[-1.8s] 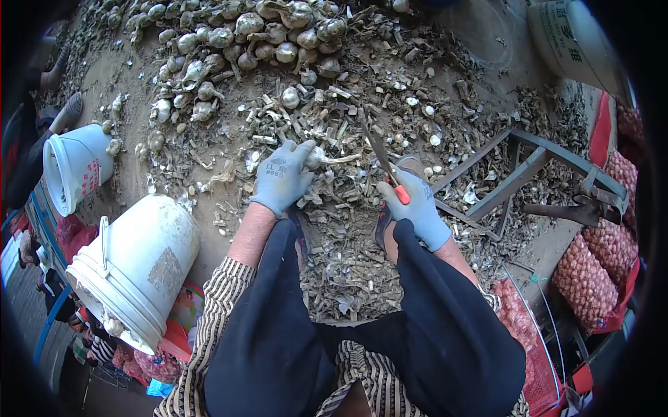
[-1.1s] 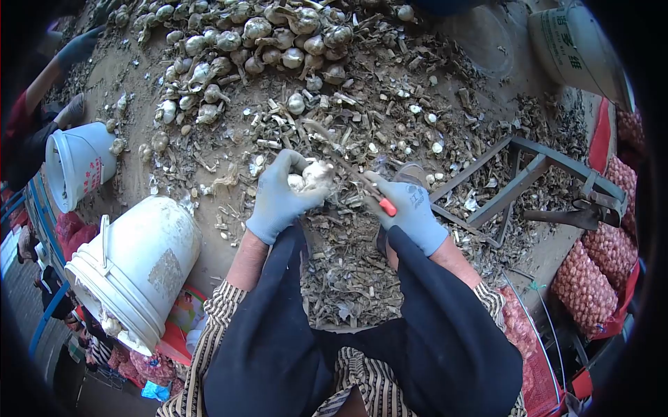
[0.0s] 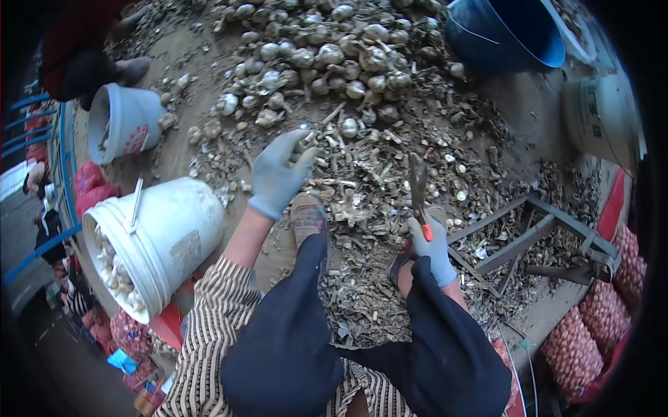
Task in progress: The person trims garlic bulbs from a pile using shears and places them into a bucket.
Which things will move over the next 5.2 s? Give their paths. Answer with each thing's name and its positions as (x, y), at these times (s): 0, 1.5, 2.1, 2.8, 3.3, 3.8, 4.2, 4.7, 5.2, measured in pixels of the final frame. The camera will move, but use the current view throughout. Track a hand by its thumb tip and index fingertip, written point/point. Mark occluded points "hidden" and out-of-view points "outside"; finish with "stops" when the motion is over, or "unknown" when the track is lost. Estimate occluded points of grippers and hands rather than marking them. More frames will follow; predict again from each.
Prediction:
red-handled shears: (420, 203) (434, 190) (402, 205) (410, 188) (418, 191) (403, 191) (392, 182) (425, 59) (394, 57)
garlic bulb: hidden (381, 50) (367, 179) hidden hidden hidden hidden hidden hidden
white garlic bulb: hidden hidden hidden hidden (331, 53) (343, 125) (363, 155) (341, 28) (337, 44)
left hand: (313, 150)/(307, 131) (375, 63)/(375, 40) (352, 186)/(374, 188) (107, 281)/(96, 275) (343, 54)/(325, 44) (332, 130)/(349, 121) (342, 158)/(369, 141) (346, 37)/(344, 25) (342, 55)/(337, 47)
right hand: (409, 219)/(410, 221) (424, 200)/(420, 204) (395, 219)/(398, 197) (401, 206)/(395, 217) (410, 207)/(406, 192) (396, 208)/(398, 207) (386, 200)/(388, 182) (424, 70)/(423, 48) (405, 67)/(405, 66)

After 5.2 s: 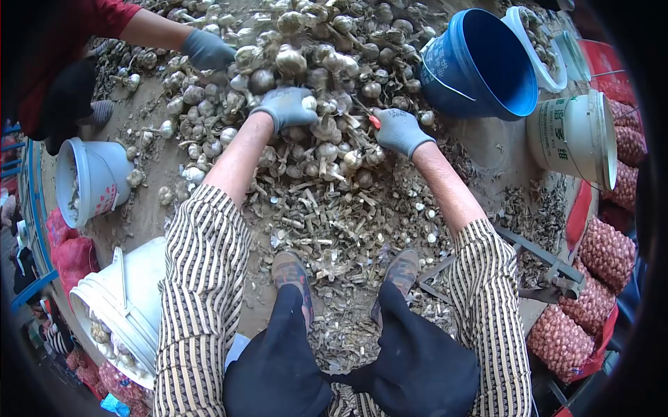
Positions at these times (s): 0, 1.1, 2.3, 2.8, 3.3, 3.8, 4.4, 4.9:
red-handled shears: (365, 113) (336, 209) (373, 271) (362, 284) (369, 269) (356, 269) (338, 273) (372, 277)
white garlic bulb: (309, 103) (254, 203) hidden hidden hidden hidden hidden hidden
garlic bulb: hidden hidden hidden (304, 274) (295, 280) hidden hidden (282, 314)
large garlic bulb: hidden hidden hidden hidden (257, 218) (257, 218) (297, 270) (289, 293)
left hand: (314, 118)/(308, 105) (265, 212)/(258, 190) (295, 220)/(289, 201) (293, 284)/(309, 252) (285, 287)/(296, 266) (263, 234)/(238, 215) (312, 278)/(295, 254) (261, 274)/(305, 282)
right hand: (377, 125)/(377, 121) (354, 218)/(351, 202) (368, 284)/(371, 275) (357, 295)/(357, 273) (359, 282)/(357, 273) (352, 286)/(351, 269) (352, 289)/(347, 258) (360, 295)/(365, 286)

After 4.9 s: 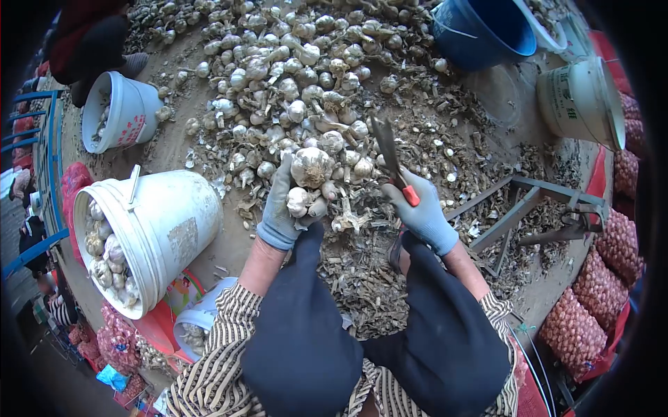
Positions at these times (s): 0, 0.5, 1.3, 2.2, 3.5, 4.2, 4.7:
red-handled shears: (396, 170) (381, 321) outside outside (439, 219) (399, 232) (394, 241)
garlic bulb: (300, 201) (339, 320) hidden outside hidden hidden hidden
large garlic bulb: (311, 167) (278, 305) outside outside hidden hidden hidden
garlic bulb: hidden hidden hidden hidden (295, 114) (370, 230) (365, 246)
left hand: (284, 153)/(328, 164) (294, 281)/(313, 277) outside outside (295, 130)/(292, 109) (372, 247)/(379, 218) (359, 243)/(376, 242)
right hand: (383, 188)/(389, 184) (338, 373)/(326, 311) outside outside (431, 237)/(435, 215) (418, 238)/(409, 209) (412, 253)/(399, 224)

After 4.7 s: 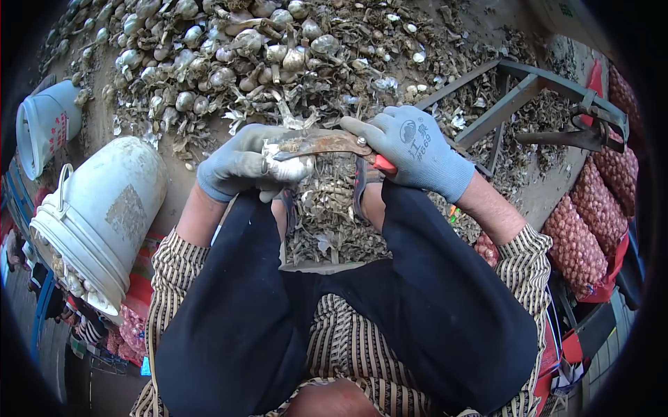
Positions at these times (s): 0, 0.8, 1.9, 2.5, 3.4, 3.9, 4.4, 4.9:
red-handled shears: (344, 144) (340, 144) (366, 125) (355, 116) (373, 110) (362, 119) (391, 104) (389, 104)
garlic bulb: (289, 164) (273, 136) hidden hidden hidden hidden hidden hidden
garlic bulb: hidden hidden (304, 109) (65, 261) hidden hidden hidden hidden
garlic bulb: (248, 43) (248, 43) (248, 43) (248, 43) (268, 32) (299, 101) hidden hidden
left hand: (266, 164)/(313, 151) (262, 157)/(283, 117) (291, 121)/(304, 95) (73, 287)/(57, 254) (275, 40)/(264, 14) (317, 107)/(297, 82) (293, 15)/(282, 10) (297, 15)/(282, 8)
right hand: (375, 157)/(346, 121) (339, 163)/(334, 134) (363, 144)/(362, 116) (348, 137)/(339, 118) (362, 130)/(364, 112) (360, 134)/(364, 104) (381, 123)/(383, 122) (378, 124)/(379, 120)

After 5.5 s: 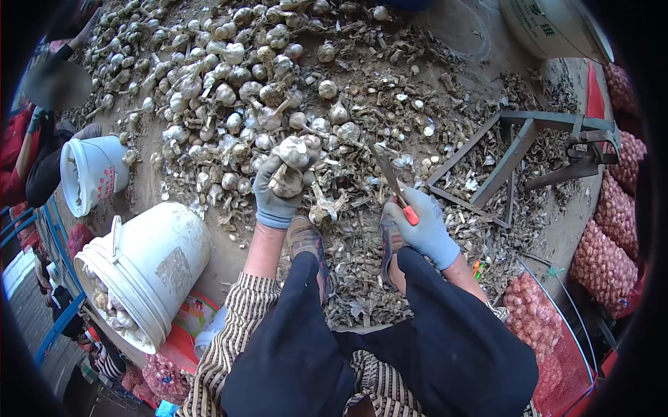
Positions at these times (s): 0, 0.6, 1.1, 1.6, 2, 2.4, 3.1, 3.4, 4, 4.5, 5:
red-handled shears: (396, 188) (380, 195) (379, 195) (386, 193) (370, 196) (390, 188) (377, 189) (362, 205) (367, 196) (372, 197) (377, 197)
garlic bulb: (295, 152) (130, 291) hidden hidden hidden hidden hidden hidden hidden hidden hidden
garlic bulb: hidden hidden hidden hidden (326, 186) (272, 170) hidden hidden (313, 220) (320, 227) (323, 230)
dirty garlic bulb: hidden hidden hidden hidden hidden hidden (283, 133) (317, 190) (320, 182) (335, 189) (340, 191)
left hand: (272, 156)/(292, 140) (123, 281)/(107, 272) (230, 176)/(214, 161) (281, 119)/(272, 110) (344, 198)/(325, 172) (253, 159)/(268, 145) (296, 143)/(283, 136) (334, 201)/(318, 182) (306, 194)/(319, 180) (317, 206)/(322, 185) (356, 236)/(325, 184)
right hand: (388, 207)/(390, 181) (376, 213)/(373, 185) (372, 216)/(372, 192) (379, 215)/(380, 187) (381, 212)/(379, 176) (383, 208)/(384, 195) (374, 203)/(379, 175) (366, 220)/(362, 189) (371, 211)/(371, 177) (387, 218)/(376, 180) (394, 217)/(385, 178)

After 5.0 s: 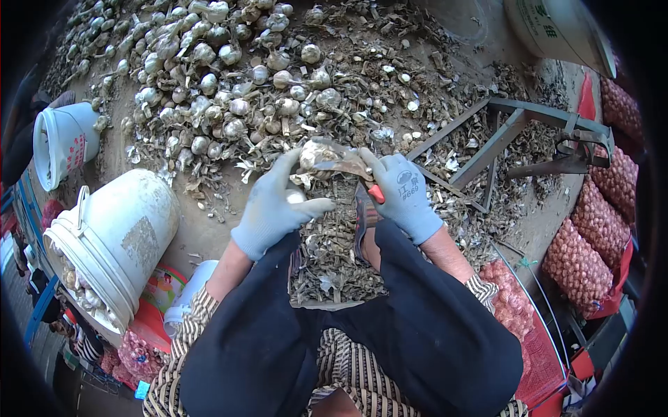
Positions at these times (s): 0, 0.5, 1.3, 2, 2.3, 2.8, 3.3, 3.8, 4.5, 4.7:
red-handled shears: (355, 167) (345, 187) (348, 171) (356, 160) (348, 172) (336, 176) (345, 162) (351, 161) (330, 182) (329, 185)
dirty garlic bulb: (316, 156) (306, 182) hidden hidden hidden hidden hidden hidden hidden hidden
white garlic bulb: hidden hidden (205, 105) (205, 105) (207, 104) (232, 143) (259, 166) (262, 177) (267, 192) (267, 213)
garlic bulb: hidden hidden hidden (203, 84) (203, 84) (203, 84) (203, 84) (211, 85) (289, 180) (286, 187)
left hand: (331, 206)/(301, 148) (319, 194)/(322, 185) (72, 299)/(51, 308) (189, 115)/(186, 109) (209, 102)/(193, 103) (224, 166)/(211, 127) (231, 183)/(247, 140) (218, 94)/(205, 81) (291, 203)/(299, 172) (280, 195)/(298, 180)
right hand: (372, 189)/(365, 147) (366, 206)/(351, 174) (343, 192)/(349, 184) (349, 182)/(347, 157) (344, 187)/(338, 160) (331, 196)/(331, 167) (336, 179)/(335, 174) (344, 181)/(344, 160) (354, 196)/(337, 159) (355, 199)/(331, 166)

